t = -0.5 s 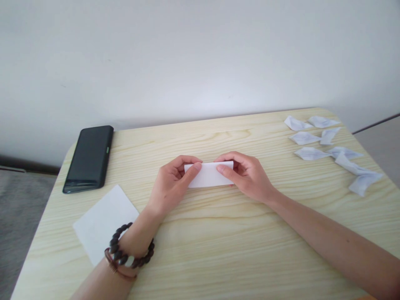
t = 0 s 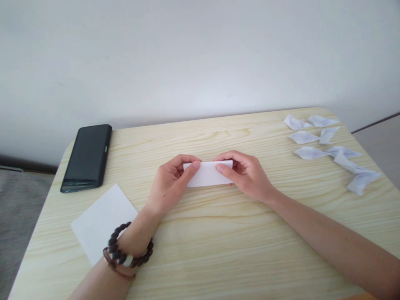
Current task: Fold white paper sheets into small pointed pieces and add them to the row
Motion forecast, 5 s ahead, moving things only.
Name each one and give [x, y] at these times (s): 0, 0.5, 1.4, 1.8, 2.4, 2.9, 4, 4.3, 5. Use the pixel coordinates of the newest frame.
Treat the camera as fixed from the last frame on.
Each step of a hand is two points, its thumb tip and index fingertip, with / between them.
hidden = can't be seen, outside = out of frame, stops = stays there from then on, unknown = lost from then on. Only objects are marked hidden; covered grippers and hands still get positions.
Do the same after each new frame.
folded white paper: [208, 173] [208, 173] [213, 186] [202, 175] [213, 185] [207, 177] [208, 187] [209, 187] [217, 185]
left hand: [202, 162]/[200, 165] [202, 163]/[200, 165] [208, 176]/[209, 177] [191, 162]/[191, 165] [208, 179]/[209, 178] [195, 169]/[198, 173] [205, 178]/[207, 180] [206, 179]/[208, 181] [202, 176]/[203, 181]
right hand: [217, 168]/[214, 165] [216, 168]/[214, 166] [216, 177]/[216, 180] [222, 167]/[225, 172] [216, 181]/[216, 182] [225, 167]/[226, 174] [220, 179]/[222, 185] [218, 181]/[221, 186] [229, 171]/[233, 181]

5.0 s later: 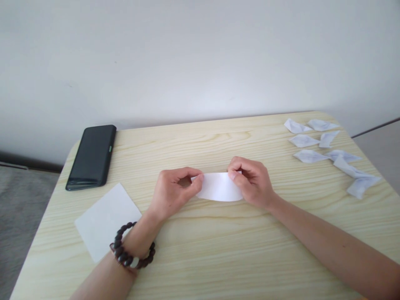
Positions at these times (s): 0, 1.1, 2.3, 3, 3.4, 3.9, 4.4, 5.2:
folded white paper: [217, 186] [208, 189] [212, 179] [213, 178] [213, 179] [214, 189] [213, 195] [205, 180]
left hand: [203, 177]/[204, 182] [207, 177]/[209, 177] [208, 174]/[207, 181] [208, 174]/[208, 178] [204, 174]/[211, 177] [207, 183]/[210, 191] [207, 189]/[210, 197] [193, 172]/[194, 184]
right hand: [230, 172]/[233, 182] [216, 175]/[219, 178] [220, 166]/[219, 169] [222, 164]/[220, 168] [224, 163]/[222, 167] [217, 179]/[218, 182] [214, 186]/[216, 189] [224, 165]/[227, 169]

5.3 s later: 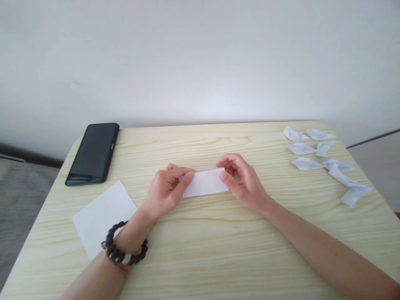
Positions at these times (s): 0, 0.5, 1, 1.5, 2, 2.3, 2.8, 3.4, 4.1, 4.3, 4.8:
left hand: [194, 174]/[197, 181] [203, 182]/[211, 174] [201, 179]/[207, 167] [199, 179]/[206, 169] [198, 178]/[203, 171] [198, 177]/[204, 171] [200, 179]/[204, 170] [202, 177]/[204, 170] [200, 178]/[205, 170] stops
right hand: [219, 173]/[220, 167] [215, 172]/[216, 171] [219, 175]/[208, 169] [216, 181]/[205, 176] [218, 184]/[203, 178] [219, 184]/[203, 179] [219, 184]/[203, 180] [221, 181]/[206, 177] [217, 181]/[209, 176] [216, 183]/[207, 176] [216, 185]/[207, 180]

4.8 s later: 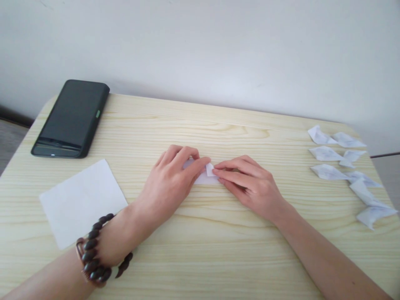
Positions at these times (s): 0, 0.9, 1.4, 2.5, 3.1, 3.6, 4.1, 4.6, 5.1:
folded white paper: [205, 174] [204, 173] [204, 174] [206, 174] [207, 172] [209, 172] [203, 187] [209, 200] [216, 204]
left hand: [201, 170]/[210, 162] [198, 169]/[208, 163] [197, 170]/[208, 162] [205, 172]/[208, 164] [206, 170]/[206, 164] [204, 170]/[207, 161] [211, 176]/[206, 174] [216, 187]/[217, 195] [210, 187]/[206, 204]
right hand: [222, 181]/[212, 175] [225, 181]/[211, 177] [224, 182]/[212, 178] [222, 181]/[211, 178] [223, 178]/[209, 168] [229, 179]/[222, 182] [219, 181]/[216, 180] [224, 189]/[227, 199] [234, 191]/[239, 200]

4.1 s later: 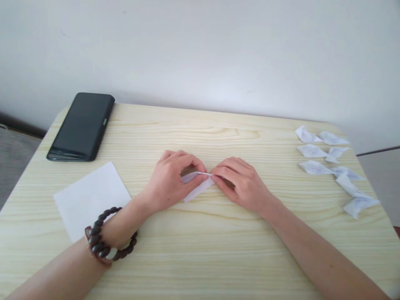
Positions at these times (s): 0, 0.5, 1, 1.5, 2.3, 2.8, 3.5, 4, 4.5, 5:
folded white paper: [200, 184] [206, 196] [212, 198] [205, 199] [207, 189] [215, 188] [206, 157] [211, 159] stops
left hand: [207, 174]/[203, 172] [211, 183]/[213, 191] [206, 183]/[203, 199] [211, 185]/[210, 195] [209, 175]/[207, 187] [204, 177]/[217, 179] [200, 170]/[205, 162] [204, 180]/[217, 168] [201, 181]/[216, 171] [201, 177]/[210, 168]
right hand: [214, 178]/[212, 178] [219, 185]/[222, 194] [228, 186]/[232, 194] [223, 190]/[228, 198] [226, 184]/[225, 189] [226, 167]/[225, 164] [220, 170]/[216, 171] [221, 165]/[224, 163] [226, 160]/[223, 155] [229, 163]/[228, 165]

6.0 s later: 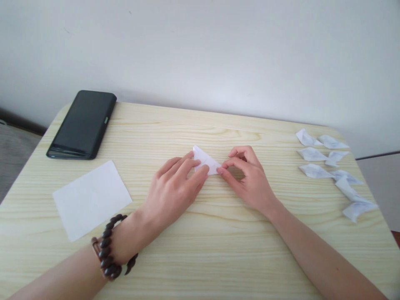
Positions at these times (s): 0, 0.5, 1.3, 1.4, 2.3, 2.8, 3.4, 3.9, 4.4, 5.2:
folded white paper: [206, 163] [206, 162] [206, 161] [207, 161] [208, 162] [213, 163] [214, 164] [211, 165] [213, 169] [210, 171]
left hand: [203, 175]/[207, 171] [201, 180]/[210, 172] [201, 179]/[210, 169] [201, 178]/[210, 170] [200, 181]/[214, 169] [202, 191]/[216, 177] [205, 191]/[214, 178] [205, 186]/[216, 178] [204, 178]/[212, 170] [204, 175]/[207, 159]
right hand: [221, 169]/[222, 170] [219, 167]/[225, 169] [219, 166]/[225, 168] [217, 168]/[224, 166] [223, 167]/[223, 163] [219, 172]/[223, 164] [231, 169]/[223, 162] [226, 166]/[224, 160] [219, 171]/[218, 157] [220, 173]/[215, 164]

